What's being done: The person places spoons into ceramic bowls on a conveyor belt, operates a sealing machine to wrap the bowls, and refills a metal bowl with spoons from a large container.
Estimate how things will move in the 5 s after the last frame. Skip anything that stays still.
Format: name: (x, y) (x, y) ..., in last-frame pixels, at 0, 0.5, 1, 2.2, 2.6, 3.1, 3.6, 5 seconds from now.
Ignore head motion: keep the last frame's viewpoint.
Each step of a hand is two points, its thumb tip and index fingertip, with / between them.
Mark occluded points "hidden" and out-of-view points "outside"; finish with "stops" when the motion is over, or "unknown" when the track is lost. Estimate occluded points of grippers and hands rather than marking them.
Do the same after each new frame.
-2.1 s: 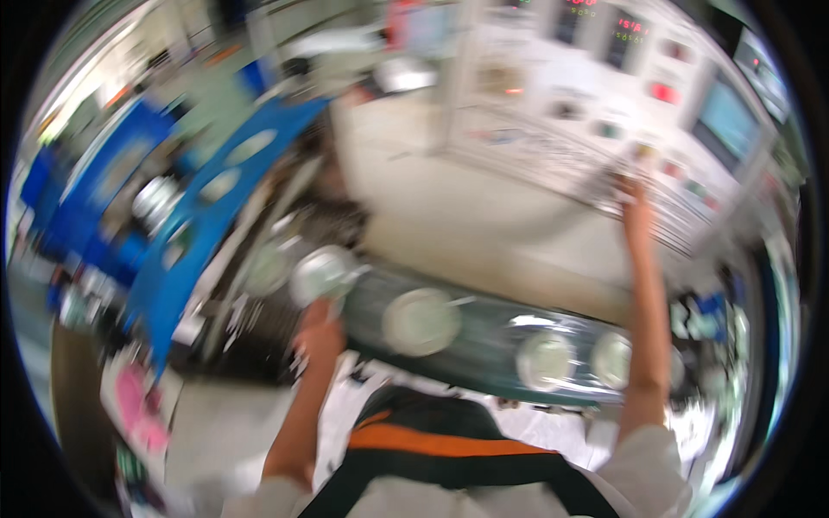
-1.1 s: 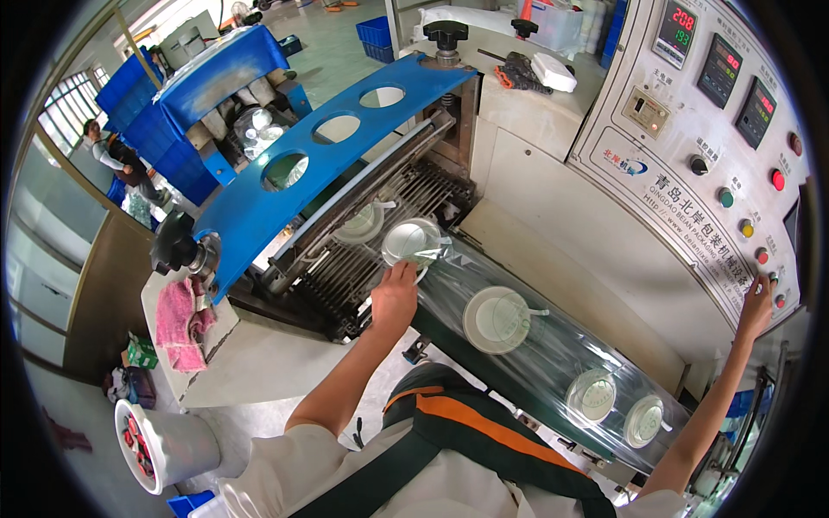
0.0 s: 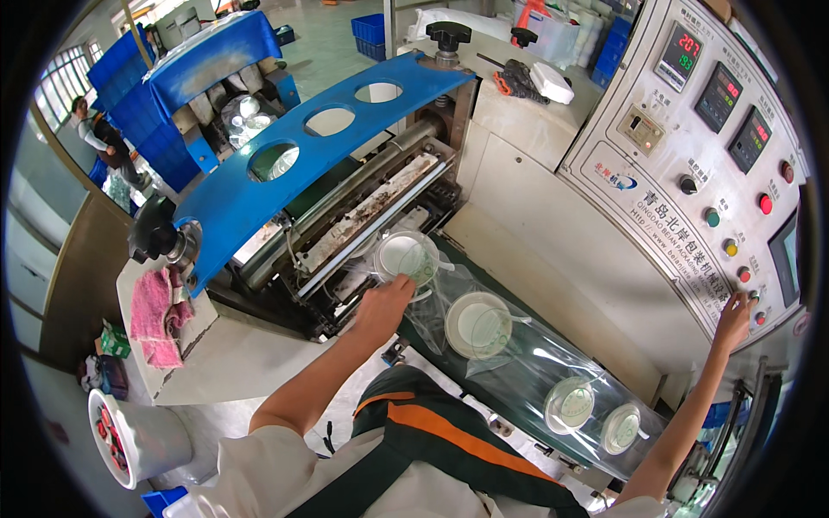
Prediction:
white ceramic spoon: (421, 295) (422, 296) (447, 383) (395, 312) (369, 262) (360, 276) (435, 313) (413, 312)
white ceramic bowl set: (478, 325) (478, 325) (478, 325) (478, 325) (478, 325) (478, 325) (424, 266) (404, 267)
left hand: (400, 301)/(407, 293) (402, 302)/(412, 281) (439, 377)/(450, 364) (401, 315)/(396, 309) (378, 264)/(380, 268) (382, 278)/(377, 281) (426, 315)/(430, 299) (408, 312)/(407, 301)
right hand: (738, 293)/(740, 296) (736, 294)/(739, 296) (735, 292)/(737, 295) (707, 267)/(706, 267) (706, 269)/(705, 271) (706, 269)/(705, 271) (703, 284)/(704, 278) (737, 298)/(738, 301)

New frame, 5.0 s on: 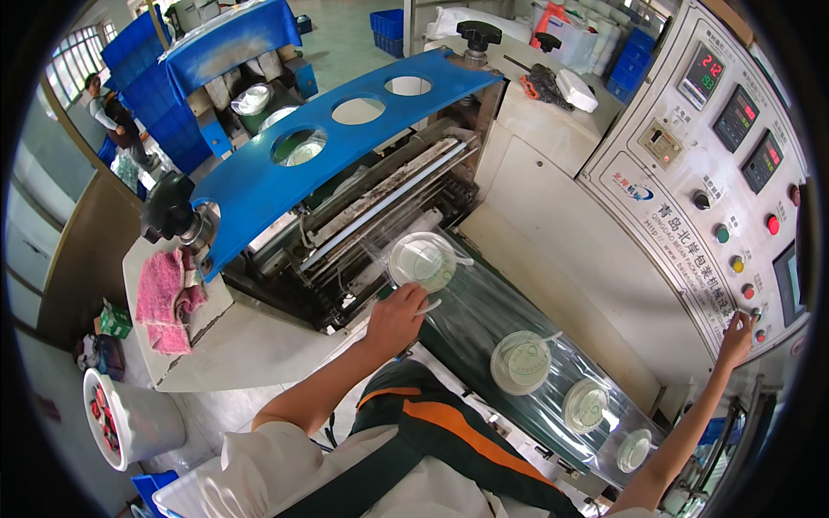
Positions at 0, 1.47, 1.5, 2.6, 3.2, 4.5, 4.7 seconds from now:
white ceramic spoon: (429, 307) (466, 373) (466, 374) (593, 386) (567, 460) (397, 398) (387, 404)
white ceramic bowl set: (422, 262) (431, 238) (431, 238) hidden hidden hidden hidden
left hand: (424, 307)/(424, 296) (468, 388)/(462, 385) (469, 388)/(463, 386) (579, 402)/(589, 382) (565, 470)/(568, 457) (400, 411)/(396, 415) (392, 414)/(389, 418)
right hand: (739, 313)/(740, 316) (685, 246)/(694, 236) (683, 247)/(692, 237) (619, 422)/(622, 422) (736, 336)/(738, 329) (753, 336)/(750, 331) (751, 318)/(750, 313)

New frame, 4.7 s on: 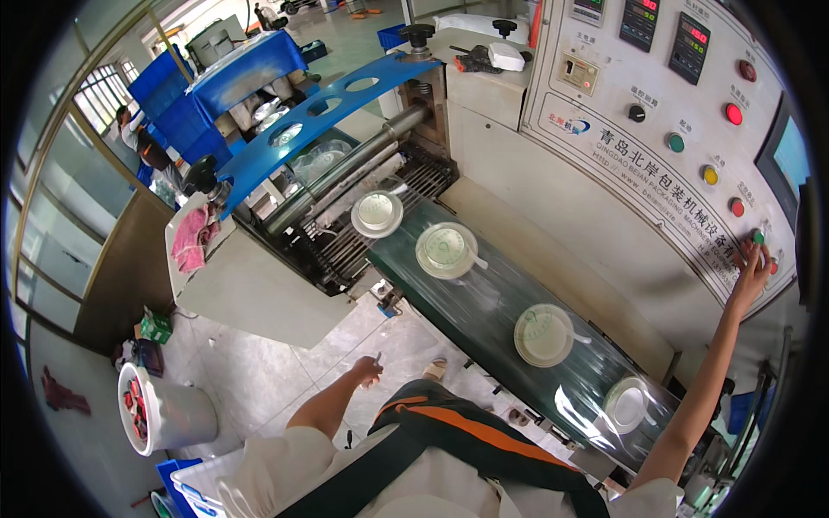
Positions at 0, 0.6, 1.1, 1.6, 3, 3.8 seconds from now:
white ceramic spoon: (378, 359) (361, 370) (364, 365) hidden hidden hidden
left hand: (382, 369)/(379, 374) (366, 381)/(363, 385) (369, 376)/(364, 381) (382, 366)/(377, 369) unknown
right hand: (756, 249)/(756, 246) (761, 249)/(763, 247) (758, 253)/(761, 251) (652, 400)/(661, 387) unknown

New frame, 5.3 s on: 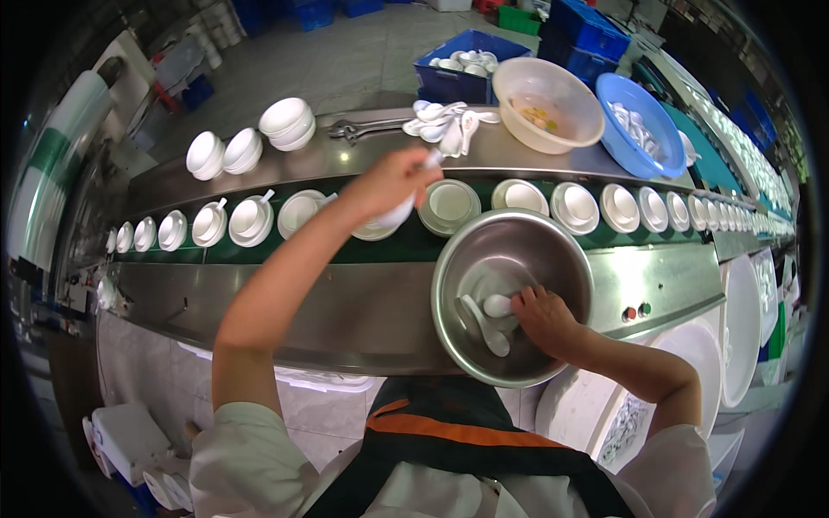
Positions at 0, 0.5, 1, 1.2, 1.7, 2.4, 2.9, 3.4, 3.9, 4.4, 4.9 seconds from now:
stainless steel bowl: (513, 298) (513, 298) (513, 298) (513, 298) (513, 298) (508, 284) (668, 361) (621, 361) (598, 376) (593, 380) (588, 386)
white ceramic spoon: (412, 192) (331, 182) (321, 182) (321, 182) hidden hidden hidden hidden hidden hidden hidden
white ceramic spoon: (500, 306) (408, 171) (374, 163) (389, 183) (403, 191) hidden hidden hidden hidden hidden hidden
white ceramic spoon: (487, 329) (487, 329) (490, 336) (487, 336) (423, 156) (507, 169) hidden hidden hidden hidden hidden
left hand: (437, 182)/(435, 188) (335, 185)/(327, 175) (476, 311)/(482, 308) (479, 319)/(482, 312) (418, 143)/(419, 144) (494, 182)/(499, 149) (670, 363)/(664, 357) (631, 367)/(640, 353) (622, 371)/(618, 361) (619, 367)/(614, 357) (615, 368)/(612, 357)
right hand: (531, 319)/(526, 309) (424, 161)/(432, 165) (392, 157)/(392, 158) (392, 181)/(393, 174) (575, 223)/(570, 209) (584, 272)/(587, 257) (696, 389)/(694, 384) (621, 415)/(623, 415) (637, 399)/(634, 402) (638, 389)/(638, 388) (612, 387)/(615, 381)

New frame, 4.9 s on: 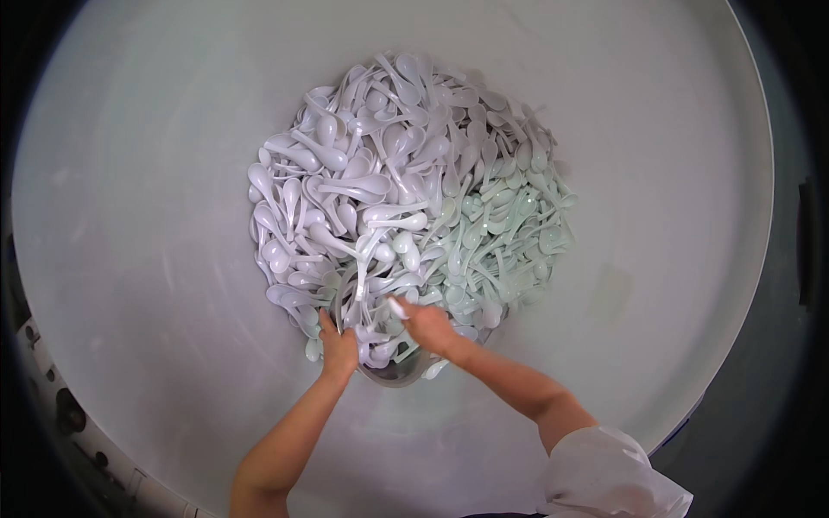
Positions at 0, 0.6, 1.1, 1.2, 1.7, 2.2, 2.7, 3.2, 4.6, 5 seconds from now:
stainless steel bowl: (392, 339) (400, 305) (396, 308) (406, 309) (404, 309) (426, 323) (439, 332) (501, 355) outside outside
handful of white spoons: hidden (470, 243) (443, 195) (437, 164) (398, 186) (341, 227) (340, 250) (677, 488) hidden hidden
left hand: (347, 327)/(321, 308) (358, 292)/(338, 267) (346, 303)/(352, 295) (354, 303)/(360, 295) (348, 304)/(353, 293) (371, 343)/(366, 311) (386, 348)/(385, 313) (423, 437)/(425, 412) outside unknown
right hand: (411, 310)/(400, 288) (469, 262)/(470, 249) (452, 207)/(442, 189) (455, 175)/(446, 158) (408, 196)/(408, 183) (333, 239)/(333, 226) (338, 272)/(354, 265) (678, 484)/(676, 475) unknown

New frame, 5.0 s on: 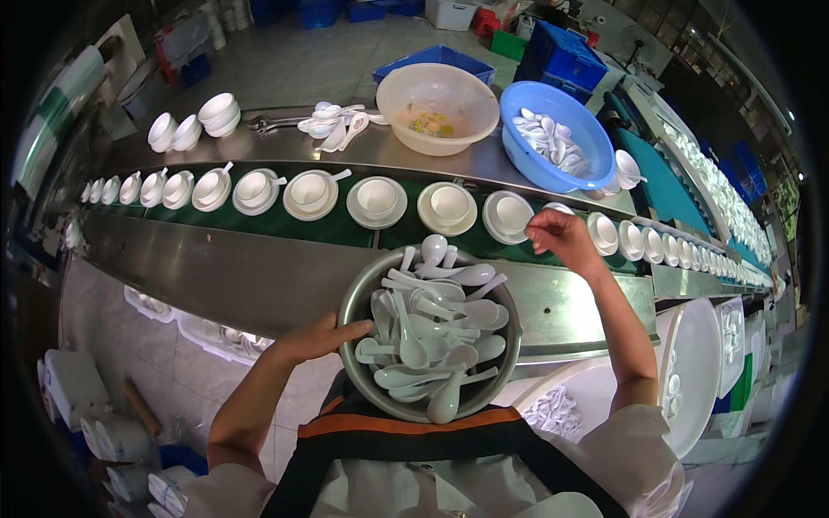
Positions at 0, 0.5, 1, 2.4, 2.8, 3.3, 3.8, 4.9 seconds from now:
white ceramic spoon: (434, 251) (442, 249) (391, 172) hidden (411, 193) stops
white ceramic spoon: hidden hidden (429, 283) (422, 200) (474, 191) stops
white ceramic spoon: hidden hidden hidden (473, 178) (534, 199) (529, 208) stops
white ceramic spoon: hidden hidden hidden hidden (464, 257) (521, 218) (580, 195) (588, 208)
white ceramic spoon: hidden hidden hidden hidden hidden (498, 272) (514, 271) (633, 198)
left hand: (371, 330)/(369, 316) (420, 286)/(416, 264) (422, 292)/(416, 283) (479, 214)/(467, 198) (469, 258)/(457, 254) (534, 180)/(523, 189) (497, 267)/(500, 261) (482, 211)/(481, 204)
right hand: (531, 238)/(530, 229) (453, 254)/(450, 243) (398, 177)/(393, 167) (499, 190)/(498, 187) (542, 192)/(537, 194) (549, 195)/(554, 179) (597, 192)/(593, 194) (624, 191)/(620, 193)

